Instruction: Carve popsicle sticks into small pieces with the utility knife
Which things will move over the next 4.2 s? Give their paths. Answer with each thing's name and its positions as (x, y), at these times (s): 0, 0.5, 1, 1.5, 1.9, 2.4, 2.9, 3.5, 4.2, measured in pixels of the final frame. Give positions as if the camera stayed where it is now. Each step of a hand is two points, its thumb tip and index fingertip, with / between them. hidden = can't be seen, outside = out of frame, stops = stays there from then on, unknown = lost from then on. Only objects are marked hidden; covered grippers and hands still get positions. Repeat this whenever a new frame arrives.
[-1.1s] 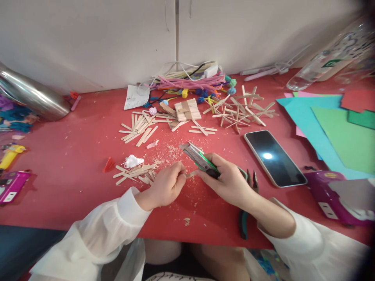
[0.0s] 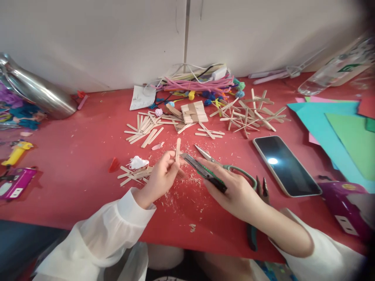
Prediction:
green and black utility knife: (212, 178) (208, 179) (212, 184) (210, 179) (209, 181) (210, 179) (204, 177) (210, 181) (209, 184)
left hand: (181, 161)/(181, 161) (183, 163)/(181, 161) (184, 163)/(182, 160) (185, 163)/(182, 156) (185, 163)/(183, 155) (187, 163)/(183, 155) (188, 164)/(187, 160) (185, 163)/(185, 156) (188, 166)/(188, 158)

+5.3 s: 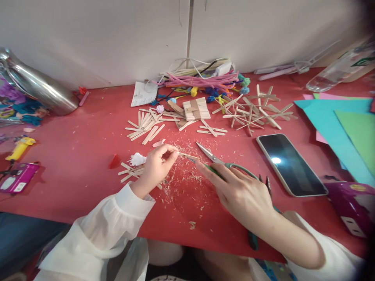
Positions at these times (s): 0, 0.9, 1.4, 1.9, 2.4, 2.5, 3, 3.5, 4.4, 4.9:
green and black utility knife: (216, 173) (216, 170) (219, 166) (213, 162) (236, 183) (237, 189) (231, 196) (229, 184) (236, 189) (234, 192)
wooden popsicle stick: (184, 155) (187, 164) (194, 177) (194, 181) (193, 176) stops
left hand: (178, 152)/(179, 155) (181, 162)/(181, 159) (184, 164)/(187, 167) (191, 176)/(188, 178) (187, 220)/(200, 182) (187, 220)/(201, 183) (187, 219)/(200, 184) (189, 220)/(202, 186) (188, 214)/(202, 185) (189, 214)/(202, 186)
right hand: (223, 179)/(199, 164) (213, 175)/(203, 155) (213, 167)/(206, 149) (226, 163)/(212, 148) (212, 173)/(208, 170) (212, 176)/(207, 175) (208, 183)/(202, 183) (207, 180)/(207, 179) (212, 177)/(202, 176) (212, 179)/(201, 177)

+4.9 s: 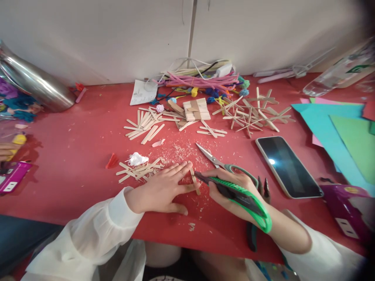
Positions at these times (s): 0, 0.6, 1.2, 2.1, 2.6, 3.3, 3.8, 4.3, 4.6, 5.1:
green and black utility knife: (236, 194) (235, 193) (234, 200) (230, 187) (233, 163) (245, 172) (236, 180) (239, 187) (239, 192) (232, 201)
right hand: (212, 181)/(202, 179) (213, 178)/(203, 177) (213, 184)/(202, 181) (207, 181)/(201, 181) (213, 165)/(209, 164) (218, 166)/(212, 164) (211, 175)/(205, 173) (212, 179)/(207, 181) (213, 180)/(206, 181) (207, 190)/(202, 188)

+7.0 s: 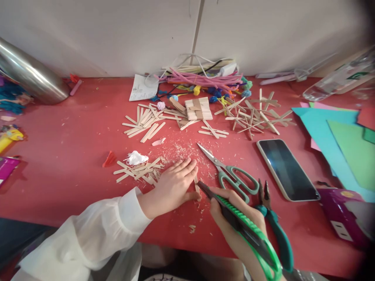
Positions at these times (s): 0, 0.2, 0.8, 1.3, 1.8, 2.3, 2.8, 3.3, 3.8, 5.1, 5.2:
green and black utility knife: (240, 222) (244, 211) (243, 225) (231, 230) (232, 233) (220, 225) (242, 234) (239, 227) (236, 229) (250, 223) (250, 225)
right hand: (215, 199)/(209, 192) (217, 193)/(215, 189) (219, 203)/(215, 195) (212, 205)/(206, 197) (212, 207)/(207, 198) (202, 203)/(195, 197) (216, 204)/(213, 196) (215, 202)/(211, 195) (213, 204)/(209, 196) (220, 198)/(219, 193) (220, 199)/(219, 193)

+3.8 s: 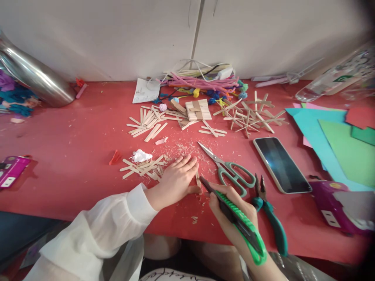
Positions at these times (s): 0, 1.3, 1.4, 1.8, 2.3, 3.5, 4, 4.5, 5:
green and black utility knife: (234, 216) (247, 210) (247, 212) (244, 203) (225, 229) (244, 210) (235, 199) (239, 203) (259, 216)
wooden popsicle stick: (198, 180) (199, 176) (198, 176) (192, 177) (191, 178) (190, 183) (190, 179) (190, 181) (188, 177)
left hand: (204, 191)/(199, 164) (197, 166)/(195, 156) (198, 165)/(196, 169) (195, 162)/(192, 174) (192, 165)/(189, 176) (197, 167)/(191, 178) (196, 165)/(191, 175) (197, 166)/(191, 178) (194, 163)/(189, 173)
right hand: (214, 195)/(210, 188) (220, 190)/(219, 185) (220, 190)/(219, 185) (219, 185)/(215, 182) (205, 205)/(200, 198) (217, 197)/(217, 189) (221, 186)/(217, 183) (220, 190)/(216, 189) (235, 196)/(229, 193)

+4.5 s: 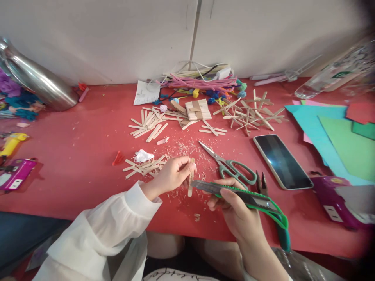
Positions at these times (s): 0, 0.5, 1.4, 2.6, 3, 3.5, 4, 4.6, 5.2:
green and black utility knife: (240, 198) (259, 211) (216, 209) (207, 211) (203, 207) (199, 210) (244, 217) (261, 223) (243, 224)
wooden popsicle stick: (191, 179) (190, 175) (194, 183) (194, 184) (195, 184) (196, 189) (195, 181) (195, 181) (194, 185)
left hand: (198, 164)/(192, 175) (195, 162)/(190, 172) (201, 170)/(193, 178) (201, 170)/(193, 179) (203, 173)/(195, 179) (207, 179)/(199, 184) (200, 167)/(192, 176) (199, 168)/(194, 177) (195, 175)/(192, 171)
right hand: (221, 187)/(217, 186) (236, 192)/(229, 189) (208, 184)/(206, 191) (200, 187)/(199, 188) (204, 187)/(198, 188) (203, 188)/(199, 194) (219, 188)/(216, 190) (235, 213)/(221, 188) (215, 199)/(212, 197)

